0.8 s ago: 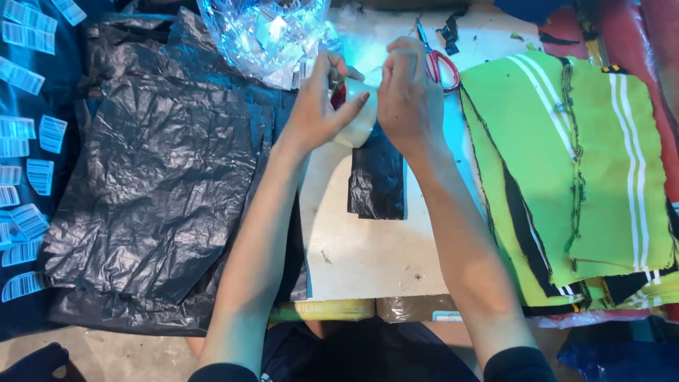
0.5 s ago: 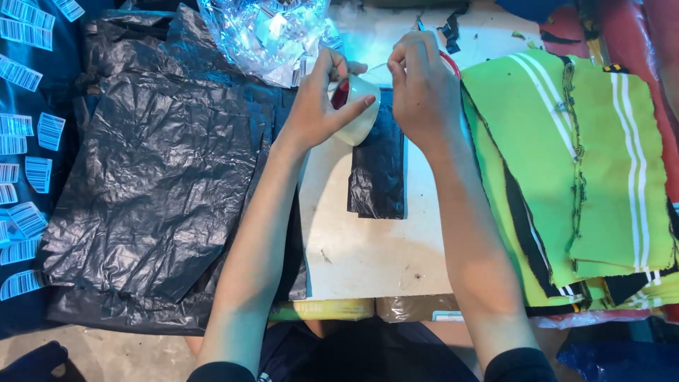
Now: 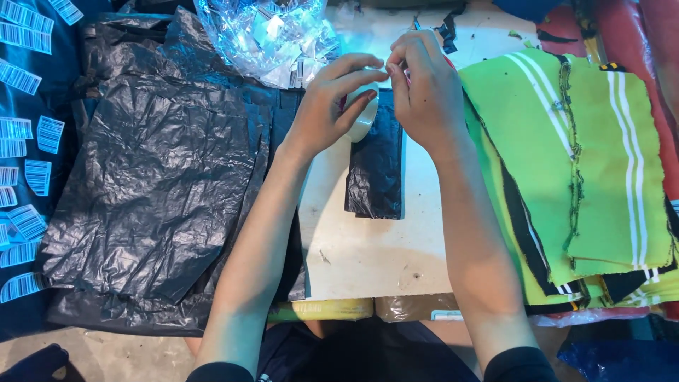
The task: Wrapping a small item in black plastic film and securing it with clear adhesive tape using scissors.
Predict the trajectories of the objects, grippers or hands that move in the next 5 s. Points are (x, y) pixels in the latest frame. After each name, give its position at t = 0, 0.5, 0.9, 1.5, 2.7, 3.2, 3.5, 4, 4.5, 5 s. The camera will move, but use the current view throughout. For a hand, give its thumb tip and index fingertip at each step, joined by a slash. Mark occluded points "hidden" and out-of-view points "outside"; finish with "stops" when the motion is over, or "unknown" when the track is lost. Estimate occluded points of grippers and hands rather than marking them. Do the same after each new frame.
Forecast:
roll of clear adhesive tape: (360, 112) (336, 105) (337, 105) (344, 106) (337, 104) (339, 104) (337, 103) (343, 104) stops
red-handled scissors: (437, 56) (437, 56) (415, 65) (418, 69) (418, 69) (421, 56) (404, 71) (408, 99) (396, 95) (397, 97)
left hand: (377, 92)/(389, 78) (338, 75)/(345, 51) (342, 84)/(343, 53) (359, 93)/(360, 59) (342, 86)/(339, 50) (348, 88)/(346, 51) (344, 88)/(339, 50) (353, 94)/(352, 53) (359, 98)/(358, 58) (360, 100)/(361, 60)
right hand: (395, 64)/(396, 65) (420, 76)/(423, 67) (404, 70)/(410, 59) (364, 73)/(360, 75) (423, 62)/(431, 39) (429, 79)/(441, 52) (415, 97)/(421, 52) (402, 122)/(405, 71) (395, 110)/(394, 64) (397, 112)/(395, 72)

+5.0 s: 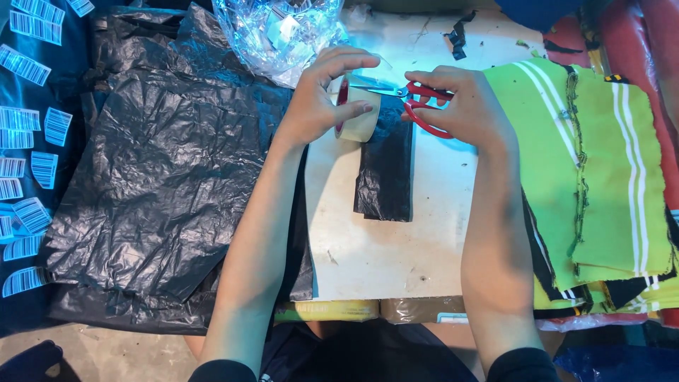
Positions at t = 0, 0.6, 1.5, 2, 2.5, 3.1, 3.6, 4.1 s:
red-handled scissors: (415, 100) (415, 101) (427, 98) (414, 104) (414, 102) (415, 102) (416, 100) (446, 108)
left hand: (373, 101)/(376, 63) (373, 102)/(378, 65) (372, 104)/(377, 63) (374, 105)/(379, 65) (376, 104)/(381, 66) (377, 104)/(382, 67) (376, 109)/(378, 57) (372, 100)/(370, 46)
right hand: (408, 115)/(407, 76) (412, 111)/(407, 81) (409, 119)/(417, 72) (400, 120)/(402, 76) (401, 118)/(402, 79) (407, 115)/(406, 83) (410, 111)/(411, 84) (443, 109)/(469, 114)

